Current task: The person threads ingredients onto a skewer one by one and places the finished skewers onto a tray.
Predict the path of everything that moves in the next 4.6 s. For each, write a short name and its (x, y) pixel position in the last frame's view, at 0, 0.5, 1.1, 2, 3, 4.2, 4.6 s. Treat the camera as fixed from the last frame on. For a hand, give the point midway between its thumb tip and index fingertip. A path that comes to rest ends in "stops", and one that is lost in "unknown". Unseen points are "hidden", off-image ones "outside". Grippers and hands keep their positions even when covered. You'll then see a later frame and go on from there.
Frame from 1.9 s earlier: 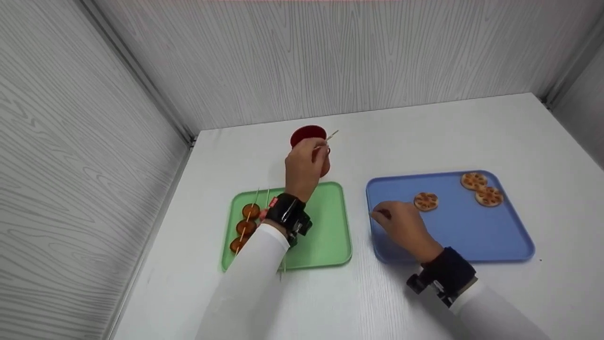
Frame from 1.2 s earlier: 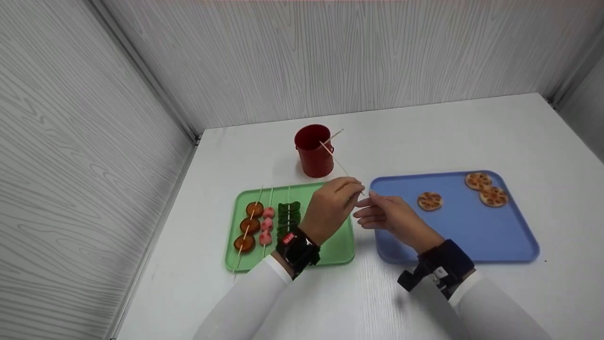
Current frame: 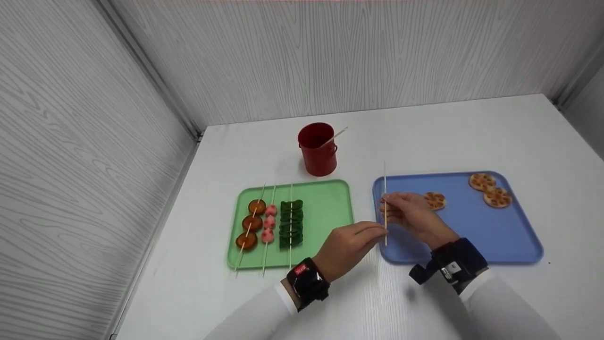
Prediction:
wooden skewer: (385, 204) (390, 202) (378, 214) (370, 214) (375, 225) (386, 230) (387, 232)
lotus root slice: (434, 201) (434, 201) (434, 201) hidden (431, 203) (417, 189) (427, 173)
left hand: (381, 230) (373, 227) (373, 235) (367, 239) (367, 251) (371, 260) (371, 258)
right hand: (377, 194) (384, 194) (371, 203) (402, 186) (429, 199) (420, 178) (428, 164)

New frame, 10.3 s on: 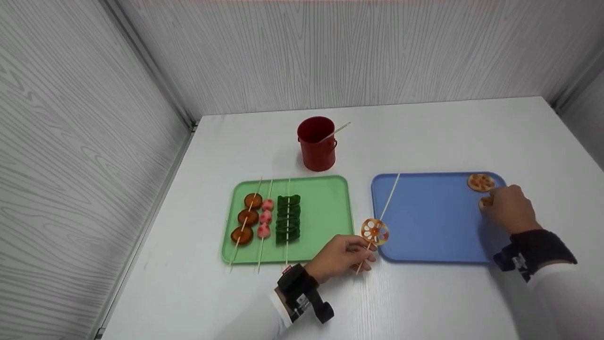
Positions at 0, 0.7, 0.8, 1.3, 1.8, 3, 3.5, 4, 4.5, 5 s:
wooden skewer: (378, 223) (381, 225) (381, 225) (381, 226) (384, 227) stops
lotus root slice: (375, 232) (377, 236) (376, 236) (375, 238) (377, 242) stops
lotus root slice: (487, 202) (472, 207) (466, 207) (444, 204) (428, 191) (426, 174) (425, 176) (422, 177) (417, 184) (407, 190)
left hand: (368, 249) (370, 252) (369, 252) (368, 254) (369, 257) (368, 264) (370, 265) (370, 266) (370, 265) (370, 261)
right hand: (482, 203) (465, 202) (459, 202) (440, 196) (428, 184) (432, 168) (430, 169) (429, 172) (422, 176) (412, 182)

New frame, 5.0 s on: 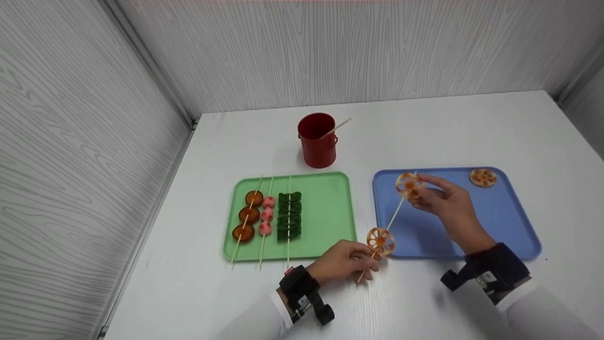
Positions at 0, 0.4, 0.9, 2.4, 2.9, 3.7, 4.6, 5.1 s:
lotus root slice: (409, 186) (397, 196) (388, 205) (394, 219) (392, 222) (392, 223) (395, 227) (396, 228)
lotus root slice: (482, 178) (482, 178) (482, 178) (482, 178) (480, 178) (476, 180) (460, 200) (440, 200)
right hand: (413, 178) (402, 189) (393, 198) (421, 184) (453, 174) (468, 182) (457, 191) (439, 191)

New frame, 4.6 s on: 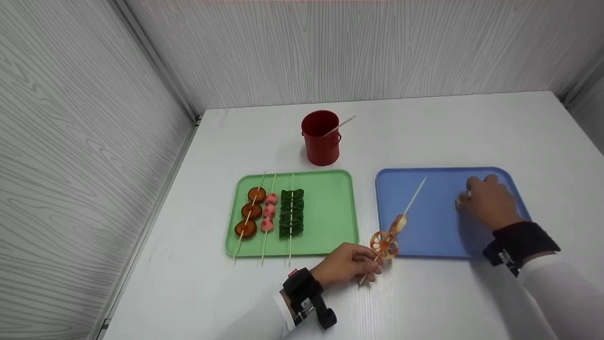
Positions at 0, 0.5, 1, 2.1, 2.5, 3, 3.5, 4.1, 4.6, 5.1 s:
lotus root slice: (463, 199) (444, 199) (433, 184) (433, 169) (434, 172) (431, 174) (427, 177) (418, 184) (410, 190) (400, 198)
right hand: (460, 190) (442, 190) (434, 176) (437, 164) (436, 166) (436, 169) (430, 170) (420, 176) (414, 183) (403, 190)

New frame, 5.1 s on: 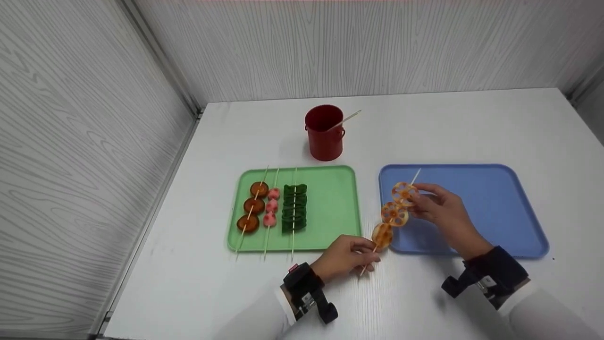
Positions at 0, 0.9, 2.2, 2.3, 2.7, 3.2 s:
wooden skewer: (390, 222) (385, 223) (338, 199) (336, 201) (327, 205) (329, 211)
lotus root slice: (382, 236) (379, 237) (339, 209) (337, 210) (327, 214) (329, 218)
lotus root slice: (394, 213) (389, 214) (337, 188) (335, 190) (327, 194) (328, 199)
lotus root slice: (405, 195) (398, 193) (335, 170) (334, 172) (326, 177) (328, 184)
left hand: (374, 249) (372, 252) (342, 222) (340, 223) (330, 225) (331, 228)
right hand: (407, 186) (398, 192) (397, 193) (397, 194) (395, 206) (402, 226)

